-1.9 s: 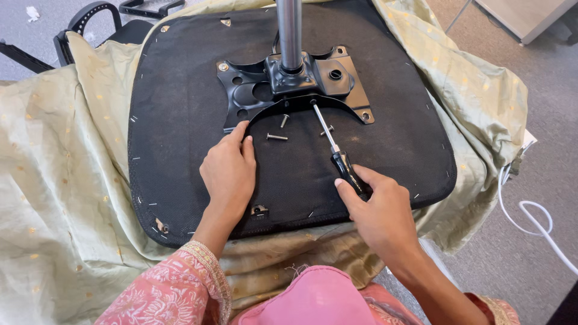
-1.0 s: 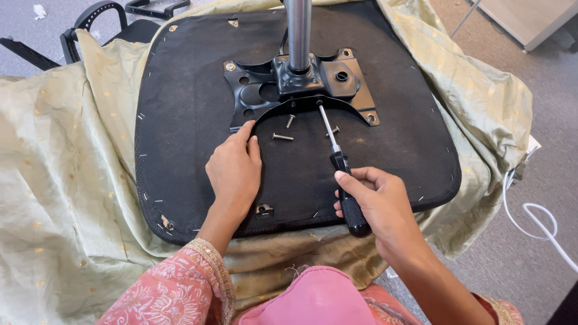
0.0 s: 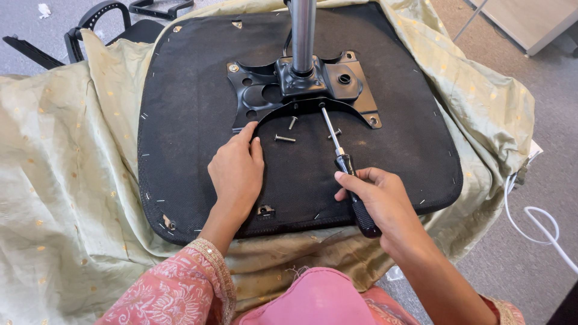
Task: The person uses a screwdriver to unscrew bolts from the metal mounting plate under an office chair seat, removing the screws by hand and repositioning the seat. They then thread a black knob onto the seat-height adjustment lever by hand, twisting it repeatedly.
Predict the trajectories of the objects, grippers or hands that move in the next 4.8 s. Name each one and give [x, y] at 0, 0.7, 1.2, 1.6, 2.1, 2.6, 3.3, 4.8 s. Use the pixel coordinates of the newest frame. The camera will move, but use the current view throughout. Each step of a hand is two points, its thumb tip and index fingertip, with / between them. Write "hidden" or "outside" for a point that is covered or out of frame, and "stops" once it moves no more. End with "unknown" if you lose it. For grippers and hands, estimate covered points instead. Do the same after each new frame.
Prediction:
black-handled screwdriver: [345, 168] [354, 168] [322, 123] [282, 57] [241, 20] [231, 20] [229, 20] [225, 20]
left hand: [255, 138]/[252, 122] [255, 138]/[249, 131] [253, 149]/[251, 141] [218, 123]/[220, 116] [200, 86]/[202, 76] [208, 64]/[214, 45] [218, 50]/[222, 24] [214, 48]/[219, 24]
right hand: [341, 175]/[343, 184] [361, 176]/[359, 185] [334, 150]/[334, 125] [273, 62]/[293, 30] [223, 3]/outside outside outside outside

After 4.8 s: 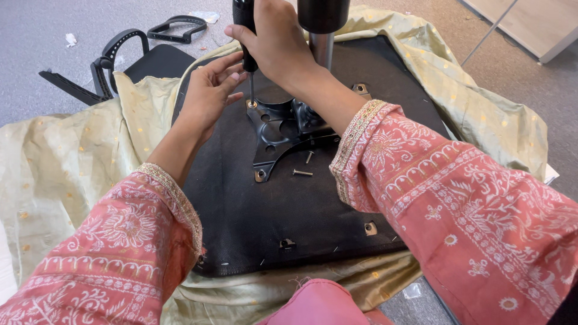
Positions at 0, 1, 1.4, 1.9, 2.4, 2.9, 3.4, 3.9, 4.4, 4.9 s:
black-handled screwdriver: [248, 51] [243, 57] [242, 57] [242, 58] [238, 57] [241, 60] [241, 61] [239, 60] stops
silver mounting bolt: [252, 104] [252, 104] [252, 104] [248, 112] stops
left hand: [238, 74]/[244, 53] [241, 72]/[239, 47] [245, 62]/[245, 38] [243, 57]/[244, 42] [240, 58]/[241, 46] [246, 60]/[238, 52] [244, 61]/[235, 63] [250, 63]/[229, 64] [240, 55]/[236, 46] [239, 57]/[234, 56]
right hand: [227, 27]/[248, 9] [227, 39]/outside [222, 43]/outside [224, 38]/[229, 1] [214, 34]/outside [208, 25]/[225, 10] [214, 27]/outside [218, 29]/[227, 7] [221, 25]/[211, 7] [200, 17]/outside

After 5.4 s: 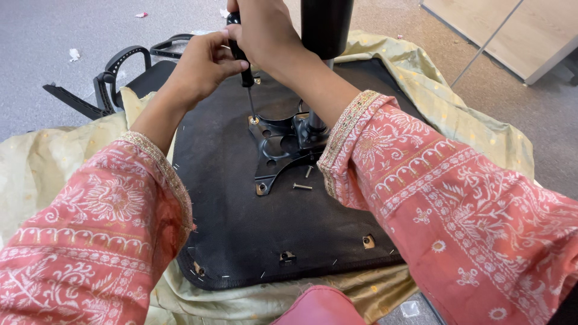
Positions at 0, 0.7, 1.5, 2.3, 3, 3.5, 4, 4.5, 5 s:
left hand: [246, 66]/[242, 57] [247, 63]/[246, 49] [249, 59]/[247, 50] [248, 63]/[246, 54] [252, 59]/[249, 49] [247, 58]/[244, 48] [245, 52]/[240, 49] [243, 51]/[240, 27] [248, 57]/[244, 49]
right hand: [225, 26]/[236, 9] [224, 21]/[228, 8] [245, 22]/[232, 10] [235, 25]/[231, 14] [236, 28]/[231, 17] [223, 23]/[244, 15] [237, 27]/[236, 17] [236, 28]/[246, 19] [222, 31]/[245, 18]

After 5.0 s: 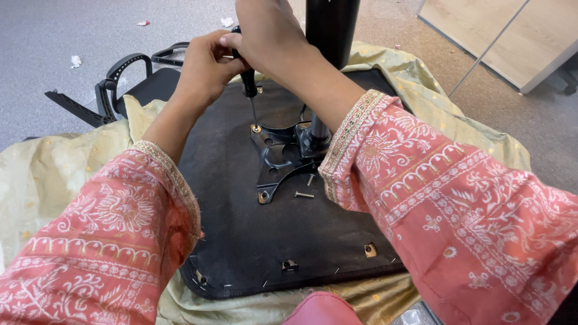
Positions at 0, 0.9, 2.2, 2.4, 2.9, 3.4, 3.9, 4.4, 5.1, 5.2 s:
left hand: [249, 62]/[245, 54] [252, 60]/[252, 48] [252, 62]/[253, 53] [250, 61]/[251, 54] [247, 56]/[252, 47] [244, 53]/[249, 44] [242, 48]/[247, 39] [242, 52]/[247, 44] stops
right hand: [223, 37]/[246, 24] [227, 29]/[244, 19] [238, 42]/[235, 26] [221, 32]/[238, 14] [244, 44]/[237, 26] [226, 29]/[237, 13] [227, 42]/[228, 25] [228, 30]/[236, 13] [219, 29]/[235, 11] [225, 33]/[238, 20]

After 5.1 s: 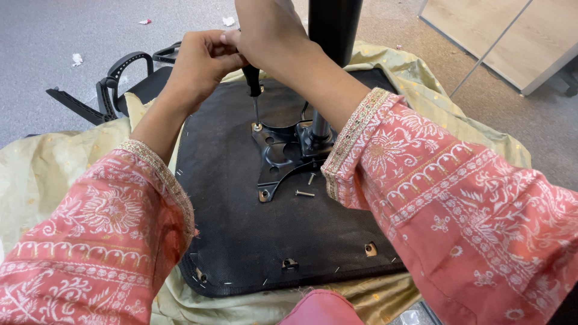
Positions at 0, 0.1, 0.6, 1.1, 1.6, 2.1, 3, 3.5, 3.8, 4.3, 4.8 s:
right hand: [223, 32]/[240, 15] [229, 37]/[242, 24] [225, 39]/[236, 20] [237, 37]/[240, 22] [222, 28]/[242, 19] [233, 50]/[241, 33] [238, 51]/[244, 38] [233, 36]/[240, 13] [247, 45]/[238, 24] [230, 41]/[244, 17] [230, 42]/[236, 22]

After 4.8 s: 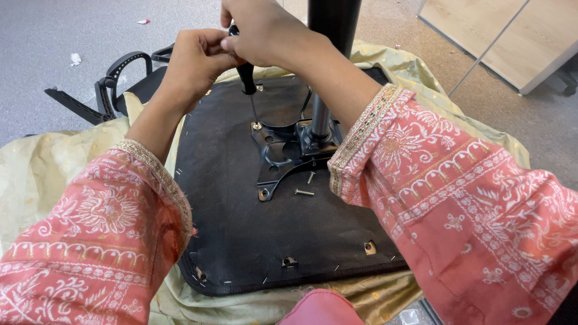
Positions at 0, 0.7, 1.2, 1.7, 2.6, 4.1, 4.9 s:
right hand: [228, 44]/[234, 24] [241, 42]/[230, 28] [228, 33]/[235, 16] [237, 50]/[233, 32] [234, 47]/[237, 24] [249, 52]/[243, 34] [249, 52]/[242, 37]

